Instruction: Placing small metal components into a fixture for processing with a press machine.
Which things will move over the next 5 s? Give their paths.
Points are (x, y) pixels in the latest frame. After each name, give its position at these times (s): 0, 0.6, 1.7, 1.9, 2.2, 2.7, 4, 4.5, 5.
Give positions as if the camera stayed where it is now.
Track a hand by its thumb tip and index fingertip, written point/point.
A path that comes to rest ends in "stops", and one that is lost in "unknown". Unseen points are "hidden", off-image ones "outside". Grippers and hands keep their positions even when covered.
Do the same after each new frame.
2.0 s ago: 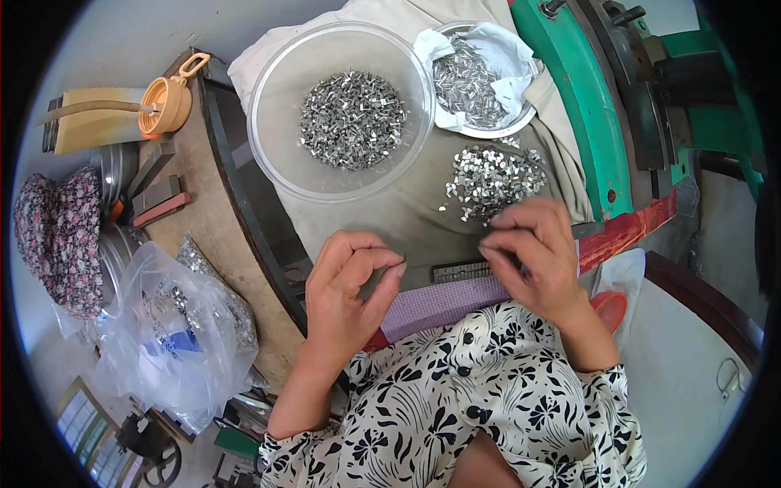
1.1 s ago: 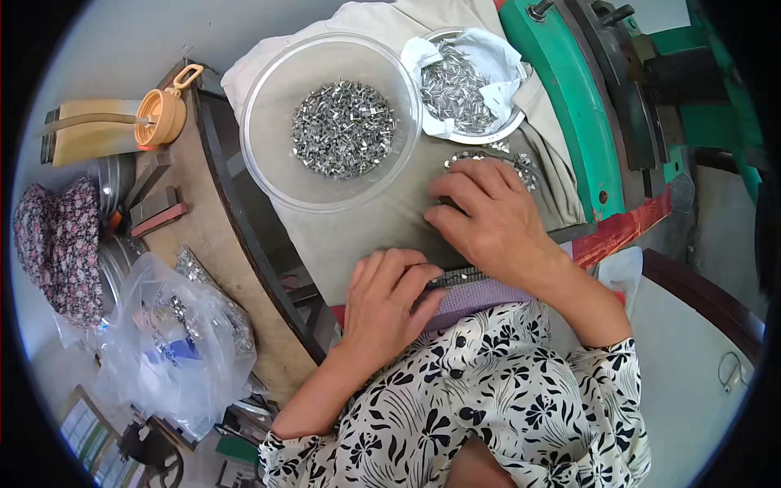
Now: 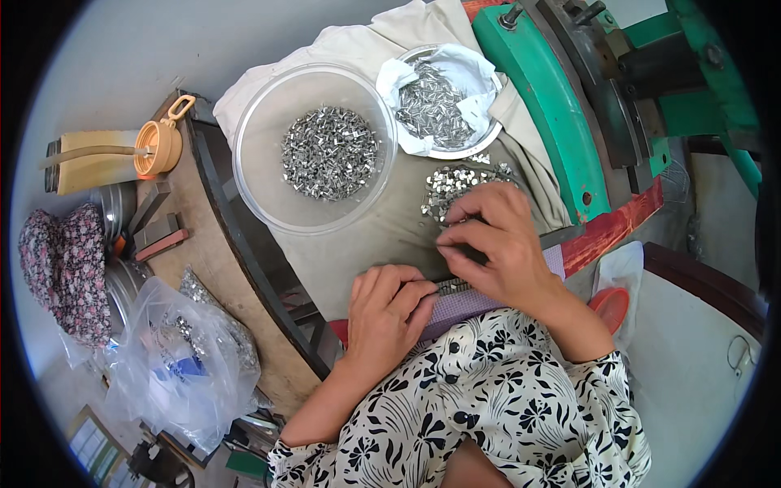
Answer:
left hand: (429, 302)/(429, 289) (403, 309)/(397, 282) (413, 233)/(412, 224) (413, 235)/(411, 226) (410, 235)/(408, 226) (407, 233)/(399, 226) (439, 303)/(432, 289) (422, 307)/(414, 285) (423, 302)/(419, 290)
right hand: (450, 252)/(453, 242) (467, 297)/(464, 288) (447, 249)/(452, 240) (460, 289)/(464, 282) (465, 298)/(466, 290) (469, 291)/(469, 279) (470, 270)/(475, 264) (461, 245)/(462, 232) (460, 250)/(462, 238)

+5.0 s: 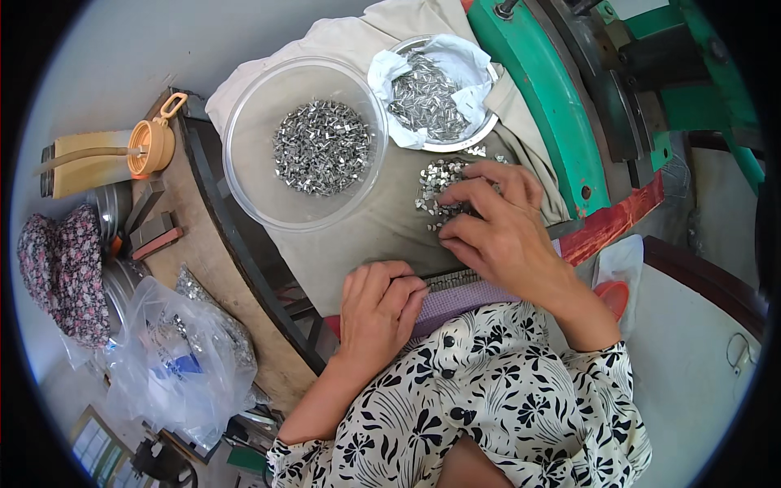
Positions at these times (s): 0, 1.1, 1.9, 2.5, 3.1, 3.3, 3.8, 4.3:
left hand: (419, 297)/(415, 285) (444, 299)/(437, 279) (418, 248)/(421, 235) (417, 238)/(414, 230) (415, 254)/(410, 245) (412, 252)/(409, 243) (413, 252)/(412, 243) (417, 256)/(416, 247)
right hand: (457, 245)/(458, 233) (481, 286)/(479, 279) (479, 260)/(479, 253) (479, 256)/(476, 246) (482, 259)/(484, 250) (497, 281)/(499, 273) (491, 286)/(485, 279) (485, 292)/(481, 284)

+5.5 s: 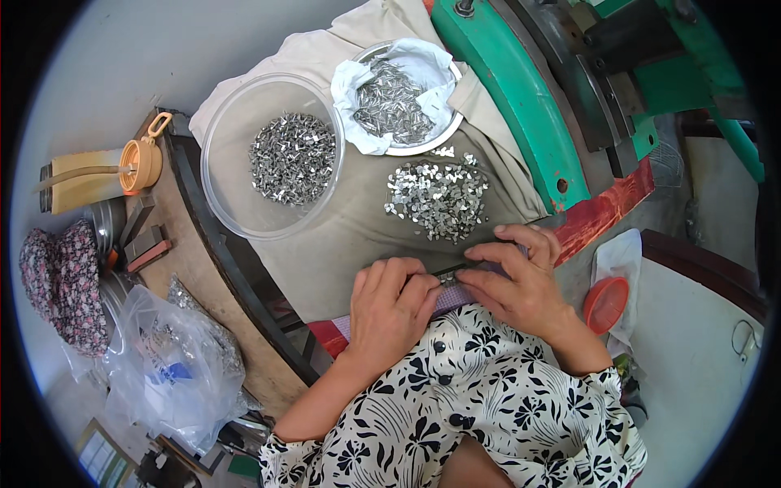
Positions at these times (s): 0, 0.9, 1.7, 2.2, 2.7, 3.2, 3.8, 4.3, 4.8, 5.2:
dark slotted metal fixture bar: (445, 278) (445, 278) (429, 284) (411, 285) (415, 288) (415, 288) (415, 288) (415, 288) (415, 288) (427, 283)
left hand: (433, 294)/(430, 282) (393, 308)/(373, 287) (426, 302)/(425, 291) (389, 301)/(374, 284) (375, 287)/(375, 273) (354, 286)/(348, 275) (365, 297)/(360, 289) (413, 143)/(409, 137) (378, 253)/(379, 233) (383, 316)/(385, 296)
right hand: (470, 288)/(465, 278) (464, 287)/(463, 282) (463, 290)/(458, 289) (461, 290)/(458, 285) (453, 296)/(448, 289) (432, 287)/(428, 278) (415, 239)/(412, 231) (464, 213)/(465, 202) (464, 290)/(453, 276) (480, 279)/(478, 269)

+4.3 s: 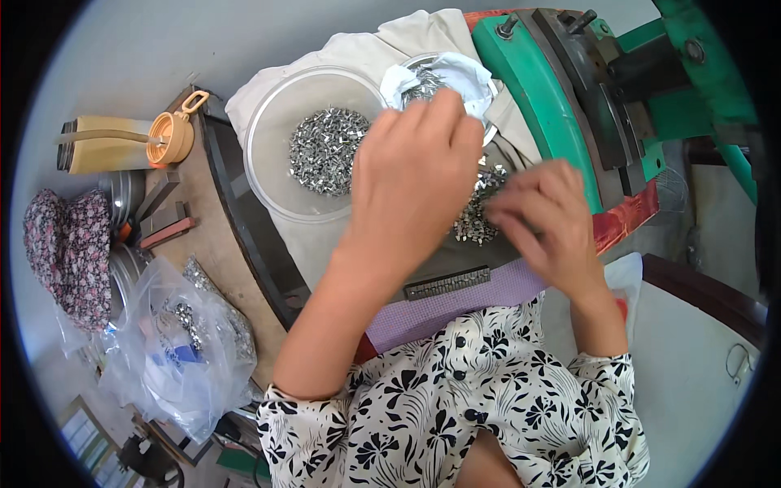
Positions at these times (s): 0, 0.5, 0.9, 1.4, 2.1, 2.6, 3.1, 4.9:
left hand: (459, 148)/(457, 142) (417, 247)/(423, 226) (404, 313)/(411, 292) (411, 308)/(408, 285) (400, 294)/(396, 274) (399, 291)/(395, 283) (374, 272)/(369, 255) (475, 264)/(475, 254)
right hand: (496, 218)/(499, 206) (485, 291)/(477, 277) (501, 283)/(501, 272) (501, 283)/(495, 277) (486, 275)/(485, 253) (430, 136)/(421, 118) (432, 135)/(426, 126) (448, 145)/(436, 135)

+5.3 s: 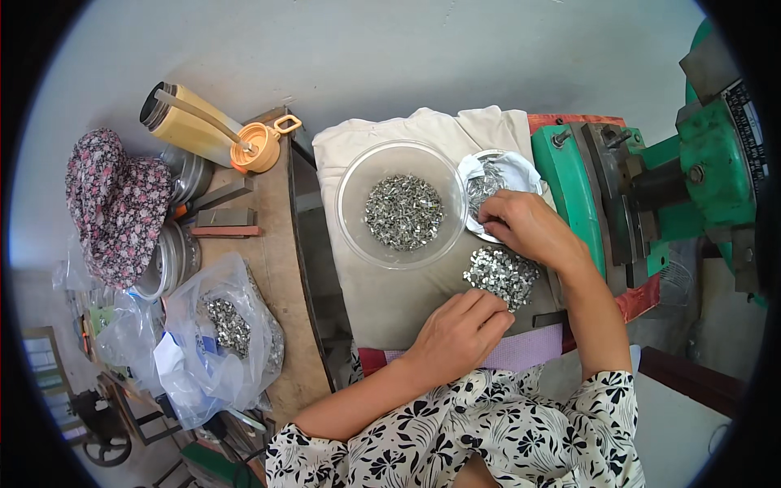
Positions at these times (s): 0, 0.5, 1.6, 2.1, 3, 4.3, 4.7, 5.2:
left hand: (501, 328)/(503, 321) (503, 294)/(508, 283) (499, 180)/(495, 162) (498, 187)/(494, 182) (499, 181)/(499, 176) (427, 336)/(431, 317) (427, 349)/(427, 330) (414, 356)/(411, 335)
right hand: (490, 228)/(487, 219) (497, 209)/(495, 203) (512, 168)/(503, 172) (511, 180)/(497, 183) (519, 179)/(505, 178) (459, 309)/(459, 300) (457, 312)/(459, 306) (456, 324)/(454, 315)

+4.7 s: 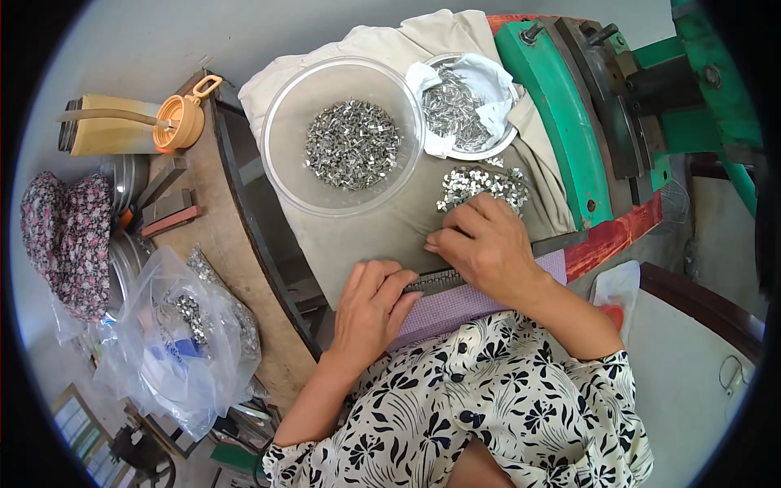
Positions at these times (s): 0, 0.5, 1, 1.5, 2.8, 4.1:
left hand: (413, 297)/(409, 276) (401, 307)/(392, 284) (403, 303)/(395, 284) unknown
right hand: (440, 250)/(440, 243) (441, 264)/(436, 254) (430, 270)/(428, 263) (407, 284)/(408, 275) (412, 289)/(415, 275) (447, 282)/(449, 268)

